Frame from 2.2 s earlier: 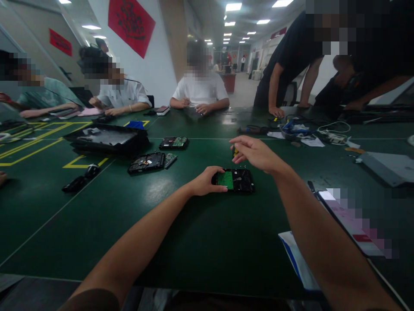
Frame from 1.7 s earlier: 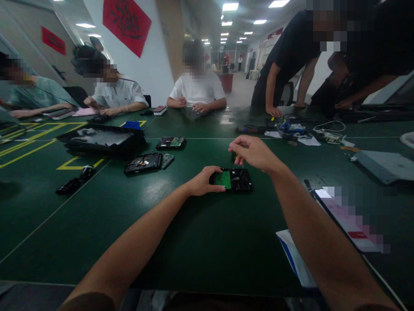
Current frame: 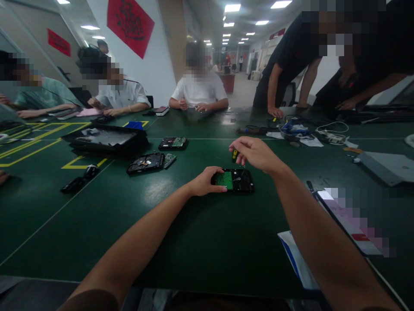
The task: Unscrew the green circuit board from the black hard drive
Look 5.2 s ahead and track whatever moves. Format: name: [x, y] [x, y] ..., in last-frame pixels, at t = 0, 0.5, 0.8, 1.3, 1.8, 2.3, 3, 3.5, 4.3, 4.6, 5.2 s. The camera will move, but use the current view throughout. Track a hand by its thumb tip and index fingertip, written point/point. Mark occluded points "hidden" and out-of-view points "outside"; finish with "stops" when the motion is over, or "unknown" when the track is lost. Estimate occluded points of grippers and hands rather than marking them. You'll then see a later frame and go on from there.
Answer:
green and yellow screwdriver: [235, 155] [235, 157] [233, 156] [233, 154] [234, 155] [237, 148] [184, 156] [188, 155] [236, 147] [235, 143] [242, 135]
left hand: [225, 191]/[226, 171] [225, 191]/[226, 172] [225, 191]/[225, 172] [225, 191]/[225, 171] [225, 191]/[225, 171] [225, 190]/[225, 170] [226, 159]/[240, 161] [220, 151]/[235, 154] [227, 191]/[226, 168] stops
right hand: [233, 144]/[230, 149] [234, 145]/[233, 149] [234, 145]/[232, 148] [233, 144]/[228, 145] [232, 146]/[230, 147] [236, 142]/[239, 136] [207, 148]/[208, 144] [212, 144]/[212, 142] [233, 138]/[237, 135] [233, 133]/[236, 130] [244, 122]/[246, 121]

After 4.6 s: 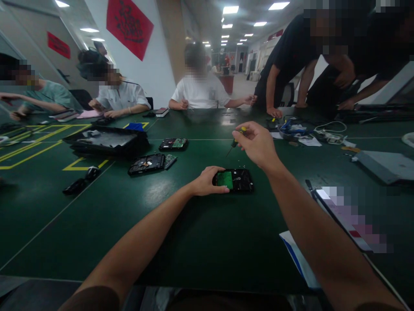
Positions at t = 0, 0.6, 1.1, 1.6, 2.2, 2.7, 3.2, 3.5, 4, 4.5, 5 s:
green and yellow screwdriver: [235, 143] [242, 135] [240, 146] [238, 139] [245, 155] [246, 156] [244, 157] [243, 157] [242, 158] [254, 155] [247, 157]
right hand: [233, 133]/[236, 130] [243, 122]/[245, 122] [236, 135]/[238, 136] [234, 127]/[238, 128] [245, 156]/[255, 139] [246, 160]/[255, 143] [244, 162]/[253, 144] [242, 163]/[251, 143] [242, 163]/[251, 143] [251, 158]/[265, 140] [245, 161]/[256, 143]

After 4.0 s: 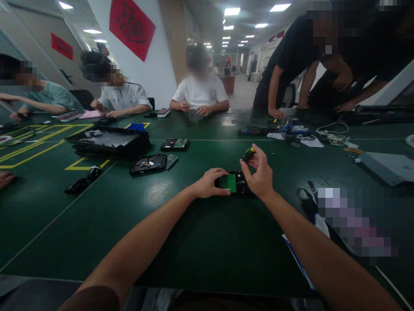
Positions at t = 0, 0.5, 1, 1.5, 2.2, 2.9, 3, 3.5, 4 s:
green and yellow screwdriver: [245, 159] [256, 155] [249, 158] [249, 159] [248, 158] stops
right hand: [244, 164]/[254, 144] [253, 159]/[267, 141] [247, 162]/[259, 144] [247, 162]/[257, 144] [247, 163]/[257, 144] [246, 163]/[256, 144] [246, 163]/[255, 144] [244, 163]/[251, 144] [246, 162]/[254, 143]

